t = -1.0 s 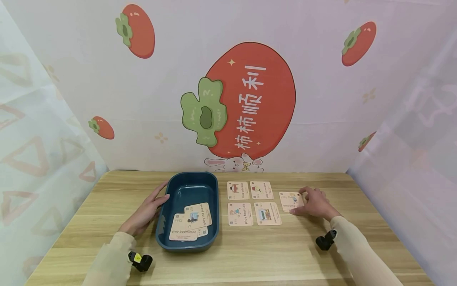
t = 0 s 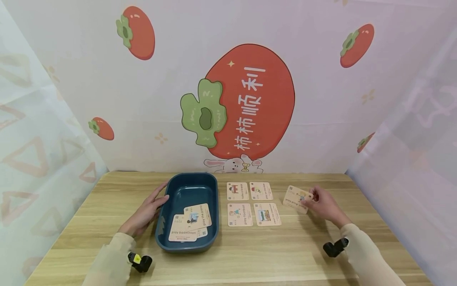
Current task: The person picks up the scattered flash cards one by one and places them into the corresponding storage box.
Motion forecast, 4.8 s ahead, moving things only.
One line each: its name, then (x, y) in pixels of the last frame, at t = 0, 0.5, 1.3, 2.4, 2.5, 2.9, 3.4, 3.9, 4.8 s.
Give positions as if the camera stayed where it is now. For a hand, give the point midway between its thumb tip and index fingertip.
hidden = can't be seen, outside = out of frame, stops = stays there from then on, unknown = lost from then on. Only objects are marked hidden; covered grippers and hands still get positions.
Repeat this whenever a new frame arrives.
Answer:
flash card with a figure in blue: (297, 199) (297, 198) (294, 189) (265, 188) (260, 189) (247, 192) (226, 198) (209, 205) (204, 213)
right hand: (308, 202) (306, 201) (301, 190) (271, 192) (267, 193) (254, 195) (234, 199) (216, 205) (210, 214)

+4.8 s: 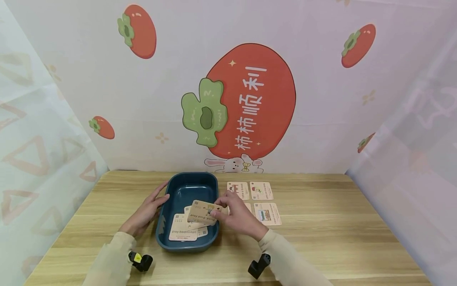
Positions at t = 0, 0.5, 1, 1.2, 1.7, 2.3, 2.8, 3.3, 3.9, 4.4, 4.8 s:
flash card with a figure in blue: (204, 213) (198, 221) stops
right hand: (211, 214) (210, 215) (215, 214) (221, 212) (245, 206) (263, 206) (270, 214) stops

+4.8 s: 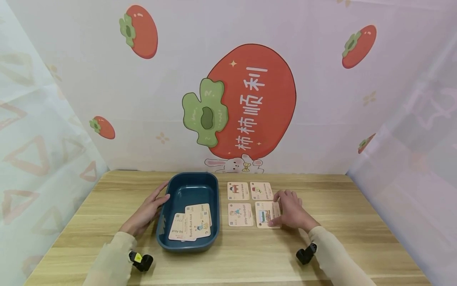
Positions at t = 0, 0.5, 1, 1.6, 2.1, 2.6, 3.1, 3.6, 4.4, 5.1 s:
flash card with a teal and brown picture: (268, 214) (271, 214) (272, 213) (275, 209) (269, 198) (255, 196) (228, 199) (207, 209) (200, 221) (200, 218)
right hand: (272, 213) (276, 213) (276, 212) (278, 207) (272, 198) (259, 196) (231, 198) (209, 206) (203, 215) (205, 214)

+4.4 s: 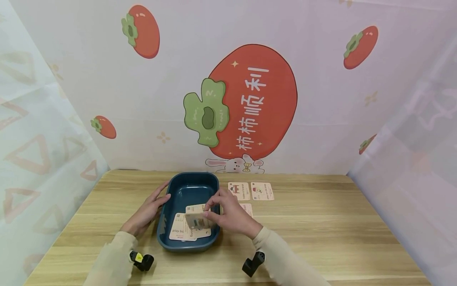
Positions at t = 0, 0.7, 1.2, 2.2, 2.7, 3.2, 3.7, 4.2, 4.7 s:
right hand: (203, 215) (205, 214) (223, 210) (243, 220) (243, 217) (244, 217) (245, 215) (246, 213) (247, 211)

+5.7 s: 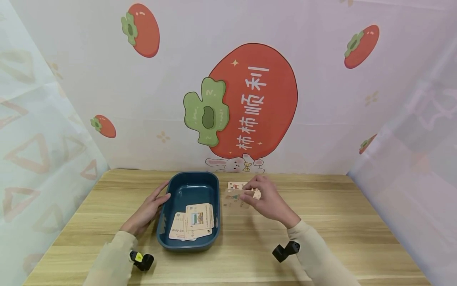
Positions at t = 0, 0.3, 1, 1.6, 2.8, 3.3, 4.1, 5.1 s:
play football flash card: (238, 199) (222, 201) (202, 212) (202, 218) (197, 220) stops
right hand: (241, 199) (225, 201) (206, 211) (203, 217) (234, 211) (252, 209) (262, 196) (265, 192)

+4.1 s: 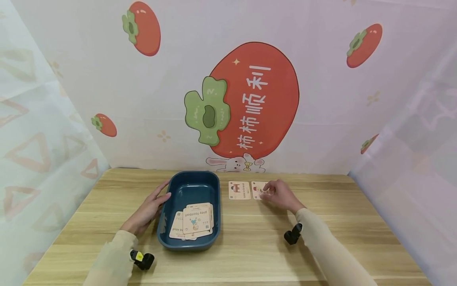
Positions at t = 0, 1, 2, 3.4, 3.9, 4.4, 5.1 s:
flash card with a red and green picture: (260, 190) (263, 190) (265, 194) (264, 183) (250, 188) (222, 196) (200, 205)
right hand: (263, 196) (265, 192) (273, 192) (271, 184) (257, 189) (230, 196) (208, 205)

